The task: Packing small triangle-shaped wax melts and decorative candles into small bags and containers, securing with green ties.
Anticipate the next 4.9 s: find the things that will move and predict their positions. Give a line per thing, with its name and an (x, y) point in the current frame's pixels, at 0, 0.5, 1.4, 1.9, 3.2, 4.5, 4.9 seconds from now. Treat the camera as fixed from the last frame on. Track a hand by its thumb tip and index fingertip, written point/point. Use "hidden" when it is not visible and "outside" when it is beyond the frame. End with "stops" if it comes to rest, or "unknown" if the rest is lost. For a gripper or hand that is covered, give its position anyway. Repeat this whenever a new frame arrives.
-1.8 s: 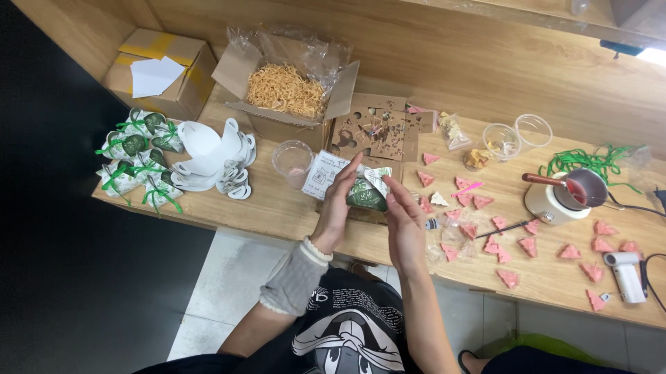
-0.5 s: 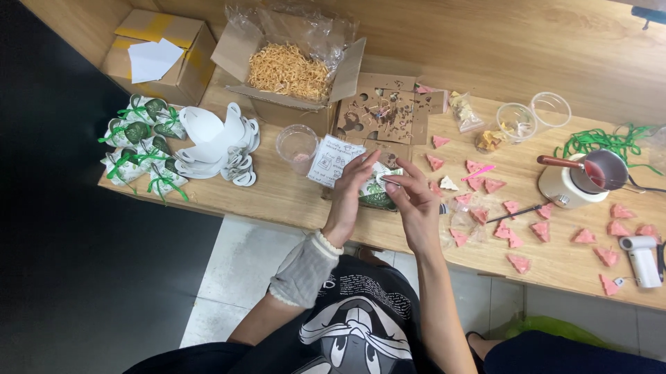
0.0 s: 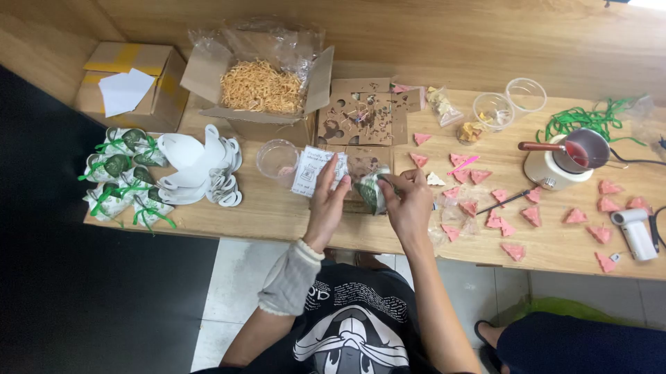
green and white paper gift box: (371, 188) (374, 176) (390, 173) stops
green ribbon: hidden hidden hidden hidden (410, 209) (494, 190) (488, 193)
green ribbon: hidden hidden hidden hidden hidden (379, 195) (458, 107)
left hand: (348, 179)/(340, 157) (340, 187)/(340, 174) (443, 189)/(443, 194) (374, 214)/(374, 212) (405, 186)/(412, 159) (352, 167)/(349, 170) (442, 72)/(449, 67)
right hand: (381, 184)/(386, 175) (379, 170)/(389, 159) (638, 115)/(629, 108) (568, 103)/(569, 100) (408, 188)/(398, 178) (505, 194)/(506, 197) (505, 201)/(509, 203)

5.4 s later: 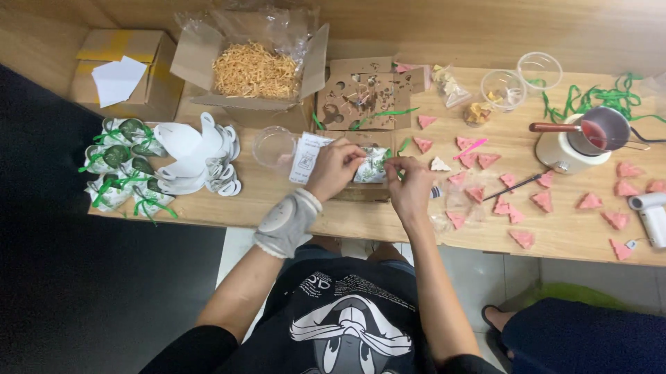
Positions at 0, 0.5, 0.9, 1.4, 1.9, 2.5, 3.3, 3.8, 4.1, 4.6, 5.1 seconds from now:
green and white paper gift box: (371, 165) (371, 165) (371, 165) (371, 165) (371, 165) (371, 165) (384, 189) (374, 160) (377, 178) (376, 171) (373, 171)
green ribbon: (391, 156) (375, 156) (373, 159) (359, 163) (375, 181) (377, 179) (375, 163) (366, 160) (374, 179) (384, 166) (389, 190)
left hand: (362, 158)/(361, 156) (371, 164)/(365, 161) (360, 146)/(355, 153) (336, 162)/(324, 169) (363, 210)/(369, 198) (376, 192)/(385, 182) (350, 174)/(371, 159) (336, 187)/(356, 175) (354, 199)/(376, 191) (386, 214)/(374, 214) (383, 193)/(388, 186)
right hand: (390, 167)/(392, 162) (376, 162)/(377, 162) (389, 170)/(395, 159) (386, 175)/(394, 174) (394, 177)/(408, 190) (397, 208)/(392, 212) (410, 171)/(405, 175) (395, 148)/(391, 152) (396, 147)/(393, 151) (403, 160)/(403, 167) (397, 202)/(393, 198)

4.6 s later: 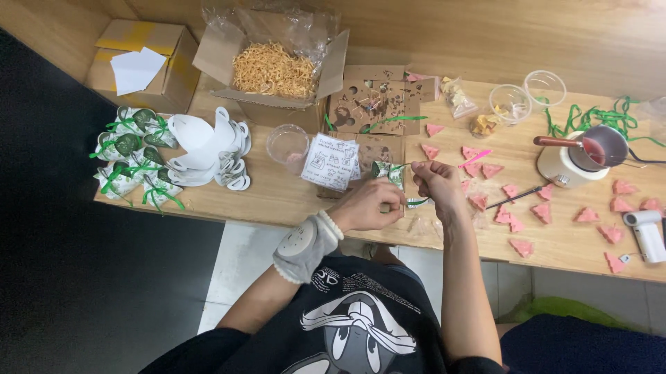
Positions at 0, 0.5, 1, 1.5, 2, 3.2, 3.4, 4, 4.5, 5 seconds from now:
green and white paper gift box: (388, 173) (385, 173) (388, 177) (378, 164) (382, 173) (381, 173) (381, 169) (375, 165) (390, 163) (390, 165)
green ribbon: (399, 168) (401, 192) (394, 185) (387, 173) (384, 174) (383, 174) (382, 174) (384, 184) (397, 174) (387, 173)
left hand: (400, 213)/(388, 213) (396, 194)/(401, 188) (385, 190)/(388, 182) (384, 185)/(386, 183) (365, 171)/(366, 172) (371, 187)/(365, 167) (379, 184)/(374, 177) (390, 186)/(389, 184) (388, 178)/(387, 171) (396, 183)/(396, 176)
right hand: (416, 164)/(415, 171) (408, 205)/(403, 200) (391, 194)/(397, 188) (394, 174)/(395, 173) (417, 180)/(419, 182) (395, 189)/(405, 173) (393, 177)/(394, 171) (396, 171)/(397, 168) (416, 179)/(414, 176) (395, 176)/(391, 171)

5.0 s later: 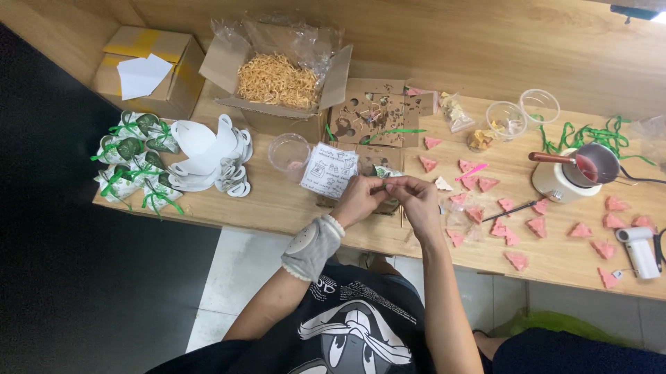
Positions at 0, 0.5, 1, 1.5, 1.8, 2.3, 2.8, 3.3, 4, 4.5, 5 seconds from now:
green and white paper gift box: (386, 176) (383, 195) (380, 198) (376, 193) (377, 194) (382, 184) (372, 187) (374, 189) (373, 193) (372, 190) (366, 190)
green ribbon: (383, 184) (388, 192) (383, 190) (382, 185) (380, 192) (383, 187) (376, 192) (379, 199) (374, 194) stops
left hand: (392, 194)/(392, 187) (391, 197)/(394, 192) (386, 187)/(389, 190) (378, 182)/(382, 179) (381, 194)/(376, 190) (379, 191)/(377, 187) (368, 201)/(369, 196) (373, 205)/(371, 204) (354, 197)/(349, 197) (360, 202)/(352, 188) (362, 214)/(357, 207)
right hand: (391, 187)/(387, 181) (396, 190)/(394, 185) (393, 191)/(391, 185) (392, 189)/(391, 188) (387, 197)/(387, 183) (382, 193)/(384, 193) (386, 191)/(381, 198) (385, 191)/(381, 199) (407, 195)/(405, 199) (388, 197)/(393, 186) (375, 198)/(378, 189)

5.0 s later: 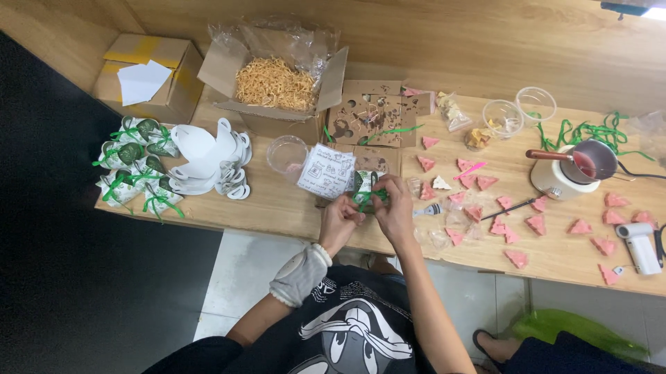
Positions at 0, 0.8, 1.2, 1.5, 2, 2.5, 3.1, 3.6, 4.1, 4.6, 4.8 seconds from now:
green and white paper gift box: (365, 190) (290, 177) (143, 169) (162, 156) stops
green ribbon: (370, 195) (291, 180) (143, 168) (162, 153) stops
pink triangle wax melt: (455, 237) (455, 237) (455, 237) (455, 237) (455, 237) (455, 237) (455, 237) (452, 234) (461, 227) (370, 180) (363, 179)
left hand: (362, 214)/(357, 208) (268, 207)/(265, 198) (142, 189)/(132, 184) (149, 170)/(146, 171) (187, 168)/(174, 156) (346, 185)/(372, 170) (400, 186)/(406, 154) (326, 199)/(325, 185) (336, 200)/(336, 189) (337, 171)/(331, 175) (316, 162)/(316, 166)
right hand: (374, 198)/(377, 189) (376, 292)/(372, 269) unknown

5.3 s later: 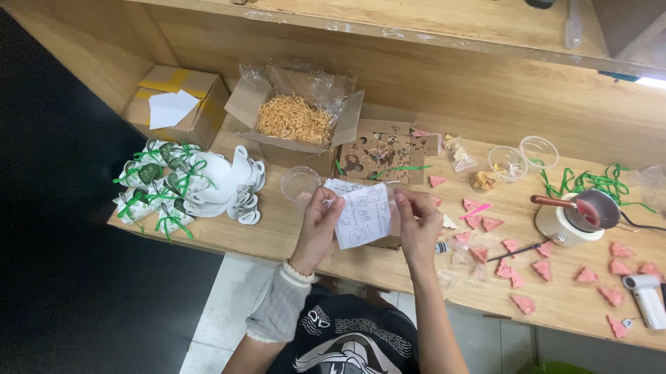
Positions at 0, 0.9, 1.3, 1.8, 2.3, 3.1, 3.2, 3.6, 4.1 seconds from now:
pink triangle wax melt: (388, 211) (388, 211) (388, 211) (388, 211) (388, 211) (388, 211) (385, 212) (385, 204) (357, 217)
small printed plastic bag: (363, 216) (360, 208) (372, 205) (364, 225) (361, 231) (354, 216) (353, 215) (352, 216) (363, 214)
left hand: (338, 200)/(337, 204) (349, 207)/(347, 209) (361, 217)/(355, 200) (356, 214)/(351, 219) (348, 216)/(347, 212) (366, 236)/(348, 192) (366, 236)/(347, 191) (365, 236)/(348, 192) (382, 236)/(366, 190)
right hand: (399, 197)/(399, 195) (384, 211)/(383, 206) (398, 204)/(392, 204) (388, 225)/(384, 223) (380, 227)/(372, 222) (396, 216)/(398, 197) (386, 225)/(392, 202) (384, 217)/(389, 200) (377, 214)/(379, 195)

